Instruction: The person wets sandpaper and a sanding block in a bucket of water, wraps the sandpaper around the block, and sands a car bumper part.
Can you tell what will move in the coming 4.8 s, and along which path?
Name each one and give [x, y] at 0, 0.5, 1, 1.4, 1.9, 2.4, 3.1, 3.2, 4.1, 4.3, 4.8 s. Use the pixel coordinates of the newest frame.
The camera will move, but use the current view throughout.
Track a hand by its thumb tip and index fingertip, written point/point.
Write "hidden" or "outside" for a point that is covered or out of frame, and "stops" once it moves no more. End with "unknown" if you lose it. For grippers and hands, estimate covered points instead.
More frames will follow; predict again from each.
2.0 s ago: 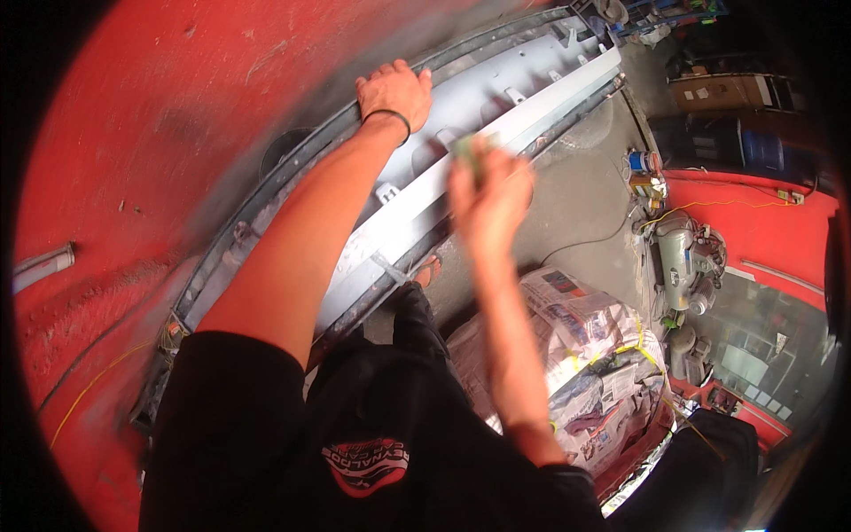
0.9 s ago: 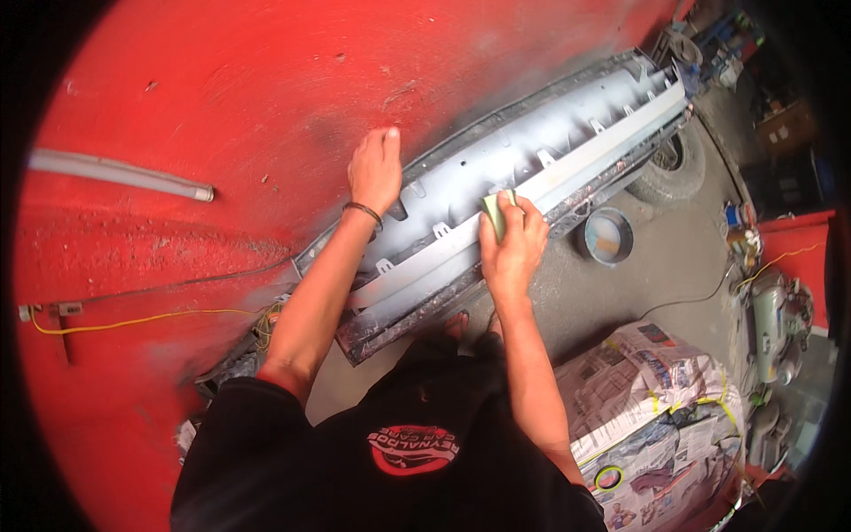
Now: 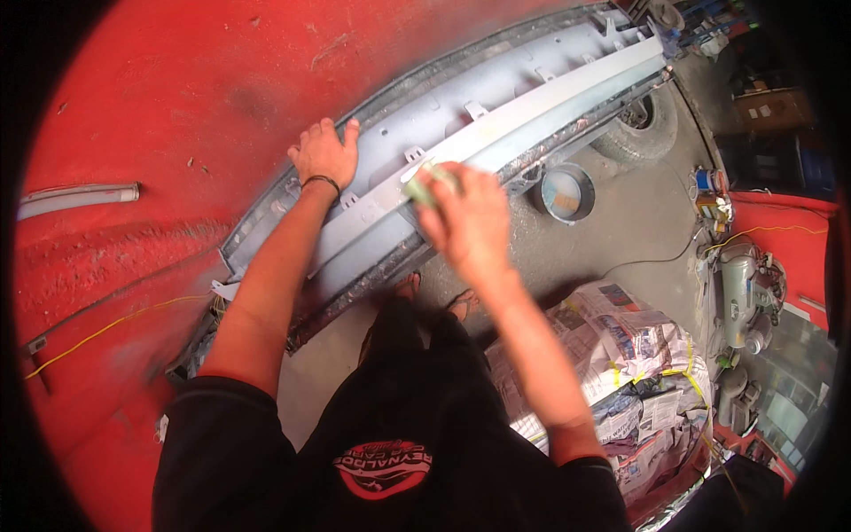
green sanding block wrapped in sandpaper: [428, 184] [531, 107] [479, 143] [514, 119] [507, 137] [510, 119] [548, 113] [558, 108] [351, 232] [448, 176] [385, 211]
left hand: [353, 124]/[328, 129] [358, 117]/[332, 122] [351, 118]/[328, 128] [349, 120]/[326, 129] [355, 122]/[332, 134] [364, 118]/[344, 128] [368, 119]/[350, 130] [372, 118]/[353, 129] [369, 114]/[354, 122] [378, 113]/[364, 117] [372, 111]/[360, 115]
right hand: [429, 208]/[429, 174] [524, 117]/[538, 92] [470, 154]/[484, 122] [504, 133]/[519, 108] [497, 150]/[512, 129] [492, 126]/[514, 111] [530, 119]/[551, 109] [538, 109]/[561, 102] [352, 243]/[354, 216] [430, 180]/[455, 171] [374, 224]/[389, 204]

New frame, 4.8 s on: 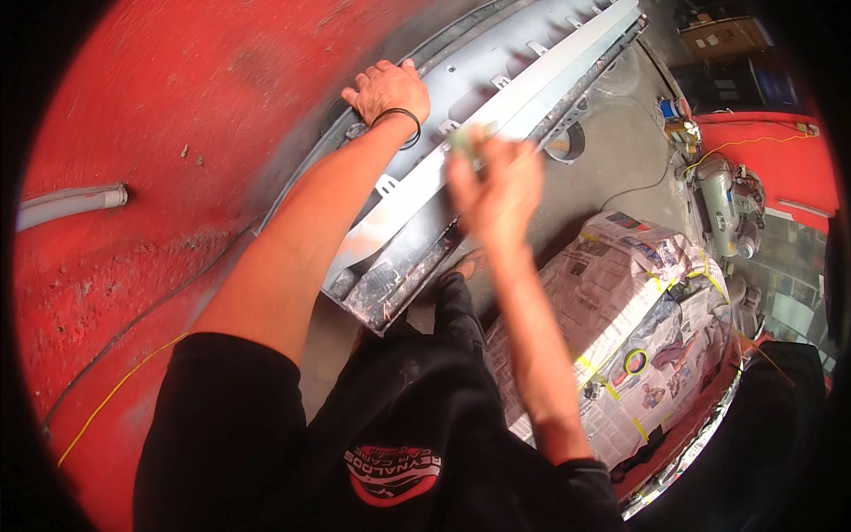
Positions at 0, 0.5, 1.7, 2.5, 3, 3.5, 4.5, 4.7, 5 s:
green sanding block wrapped in sandpaper: [469, 145] [417, 168] [485, 134] [635, 13] [532, 75] [439, 183] [394, 210] [411, 199] [442, 158]
left hand: [404, 63]/[382, 72] [396, 68]/[377, 78] [377, 87]/[357, 100] [387, 86]/[368, 102] [412, 71]/[378, 84] [447, 72]/[395, 64] [448, 76]/[395, 70] [439, 74]/[386, 70] [431, 77]/[377, 76]
right hand: [456, 162]/[475, 137] [420, 188]/[425, 158] [497, 135]/[500, 115] [615, 11]/[627, 9] [519, 79]/[536, 60] [426, 202]/[444, 178] [386, 227]/[399, 199] [412, 204]/[428, 172] [445, 181]/[457, 158]

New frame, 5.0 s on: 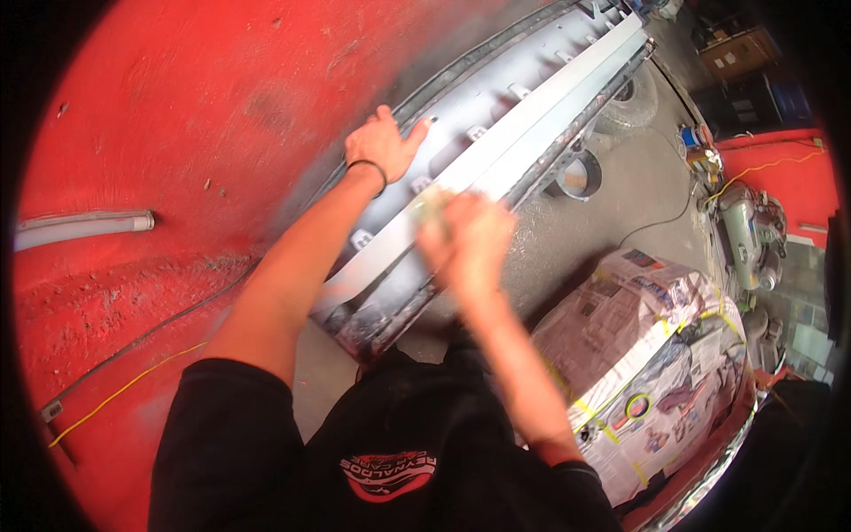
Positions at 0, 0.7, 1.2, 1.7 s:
green sanding block wrapped in sandpaper: [431, 207] [499, 135] [560, 105] [659, 49]
left hand: [430, 122]/[383, 120] [402, 137]/[363, 133] [387, 163]/[356, 150] [400, 136]/[361, 119]
right hand: [434, 229]/[445, 207] [508, 143]/[507, 116] [569, 116]/[565, 88] [661, 44]/[655, 42]

